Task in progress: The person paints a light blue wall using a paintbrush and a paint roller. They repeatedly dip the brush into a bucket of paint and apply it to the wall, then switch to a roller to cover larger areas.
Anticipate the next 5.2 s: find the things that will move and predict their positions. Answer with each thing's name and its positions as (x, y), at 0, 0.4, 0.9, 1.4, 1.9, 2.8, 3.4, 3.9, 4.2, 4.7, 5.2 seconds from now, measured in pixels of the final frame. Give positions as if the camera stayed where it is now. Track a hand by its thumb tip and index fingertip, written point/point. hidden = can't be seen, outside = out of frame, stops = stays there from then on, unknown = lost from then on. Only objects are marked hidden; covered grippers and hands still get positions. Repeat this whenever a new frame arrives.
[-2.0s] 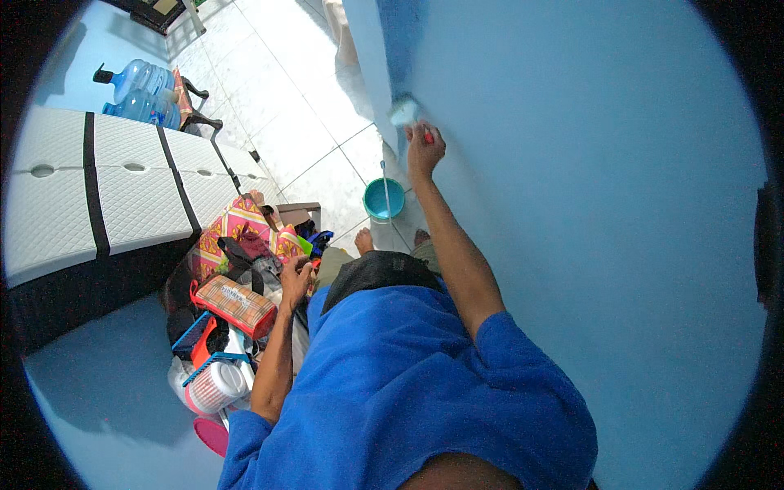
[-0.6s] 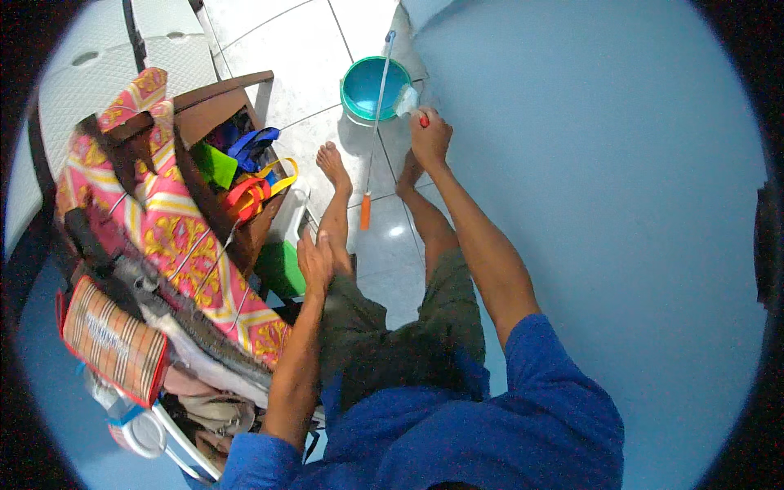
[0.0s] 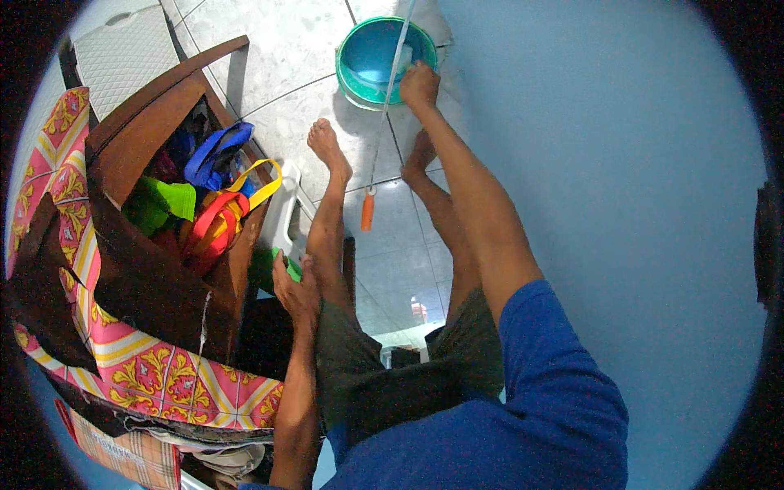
paintbrush with red-tipped handle: (405, 59) (407, 58) (418, 77) (411, 87) (425, 81) (472, 58) (552, 9) hidden (648, 25) hidden hidden
paint roller with orange handle: (386, 108) (386, 108) (386, 108) (386, 108) (387, 105) (369, 128) stops
left hand: (306, 258)/(280, 251) (301, 254)/(275, 248) (309, 255)/(283, 248) (374, 171)/(359, 156) (370, 124)/(358, 126) (337, 202)/(317, 189) (321, 292)/(299, 276) (324, 337)/(298, 314) (317, 346)/(290, 321) (316, 380)/(287, 353) (288, 398)/(257, 369)
right hand: (408, 71)/(411, 69) (410, 71)/(415, 66) (428, 96)/(432, 87) (425, 108)/(432, 105) (432, 114)/(440, 105) (471, 97)/(480, 91) (542, 55)/(552, 53) (725, 221)/(725, 206) (624, 89)/(638, 92) unknown

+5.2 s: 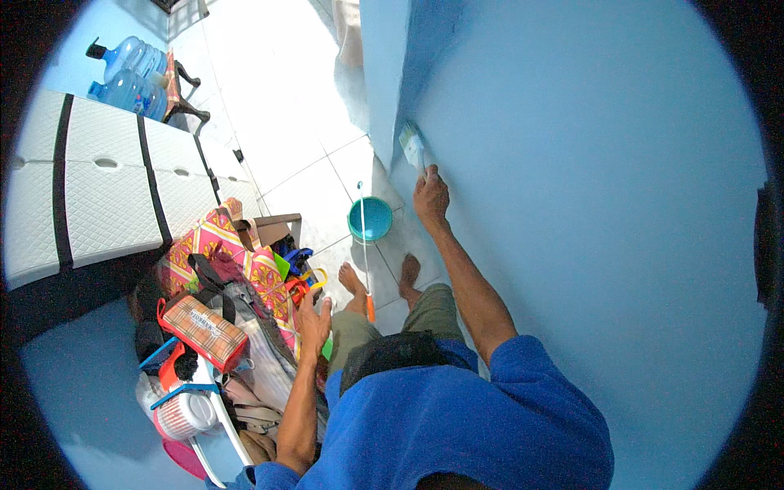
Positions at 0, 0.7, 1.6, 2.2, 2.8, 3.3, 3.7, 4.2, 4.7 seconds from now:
paintbrush with red-tipped handle: (415, 151) (422, 145) (420, 141) (410, 133) (403, 150) (438, 96) (425, 138) (409, 171) (401, 177)
left hand: (326, 300)/(317, 290) (317, 293)/(308, 283) (304, 281)/(295, 272) (302, 296)/(293, 286) (318, 296)/(310, 286) (320, 288)/(311, 278) (319, 303)/(310, 295) (339, 312)/(334, 306) (337, 313)/(336, 310)
right hand: (420, 176)/(427, 172) (429, 169)/(437, 165) (431, 165)/(440, 154) (419, 163)/(425, 161) (412, 176)/(417, 172) (429, 137)/(441, 134) (421, 165)/(428, 162) (411, 189)/(415, 185) (403, 190)/(409, 186)

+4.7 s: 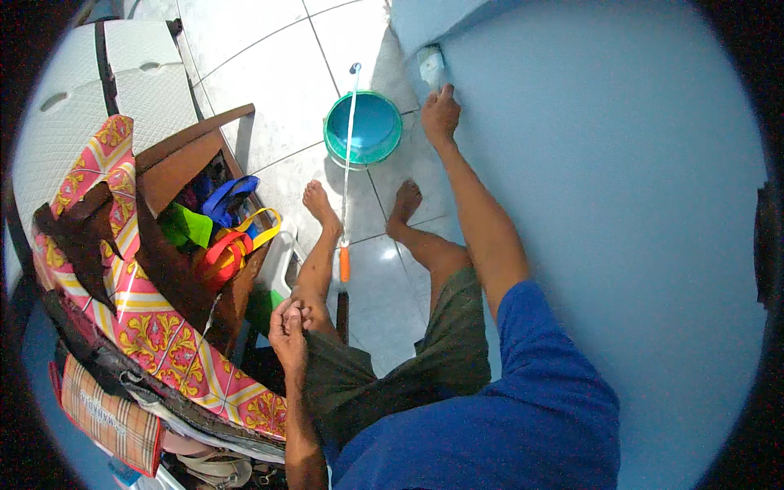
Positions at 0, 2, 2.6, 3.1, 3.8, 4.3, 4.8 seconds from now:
left hand: (293, 312)/(291, 300) (230, 426)/(209, 379) (220, 398)/(204, 351) (236, 411)/(220, 366) (230, 388)/(212, 337) (248, 389)/(230, 336) (240, 365)/(224, 310)

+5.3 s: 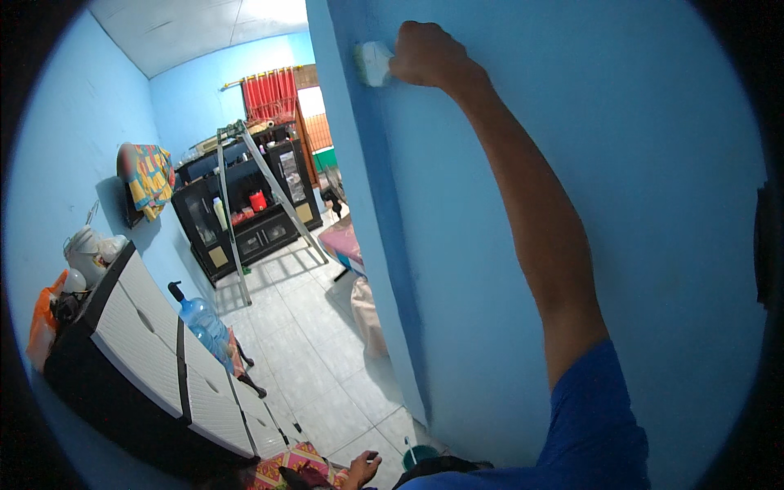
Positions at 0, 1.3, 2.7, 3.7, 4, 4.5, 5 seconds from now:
paintbrush with red-tipped handle: (376, 65) outside (386, 50) (361, 35) (390, 129) (427, 268) (435, 340)
left hand: (380, 457)/(376, 453) (386, 440)/(382, 435) (388, 467)/(383, 461) (393, 471)/(389, 468) (398, 472)/(394, 469) (398, 477)/(394, 473) (395, 486)/(391, 483)
right hand: (401, 54)/(408, 47) outside (404, 44)/(415, 35) (377, 29)/(388, 24) (414, 64)/(427, 60) (444, 262)/(451, 257) (449, 352)/(455, 347)

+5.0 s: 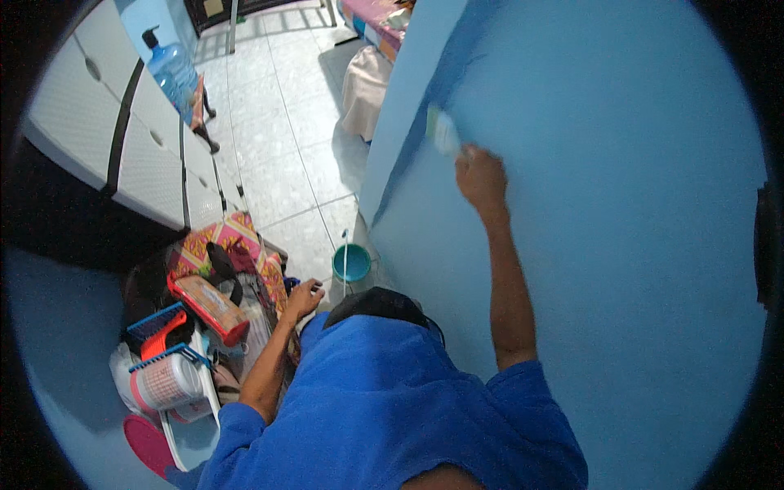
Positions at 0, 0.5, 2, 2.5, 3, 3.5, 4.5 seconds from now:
paintbrush with red-tipped handle: (447, 137) (422, 244) (439, 129) (463, 94) (394, 303) (349, 305) (359, 276)
paint roller with orange handle: (344, 272) (344, 272) (344, 272) (344, 272) (344, 272) (345, 275) (357, 242)
left hand: (322, 291)/(318, 286) (314, 305)/(311, 300) (315, 302)/(311, 296) (322, 302)/(319, 297) (340, 311)/(334, 304) (337, 320)/(334, 321) (341, 283)/(342, 286)
right hand: (457, 159)/(464, 156) (431, 260)/(435, 258) (458, 150)/(462, 137) (463, 131)/(472, 116) (399, 316)/(400, 317) (351, 320)/(355, 316) (368, 289)/(368, 280)

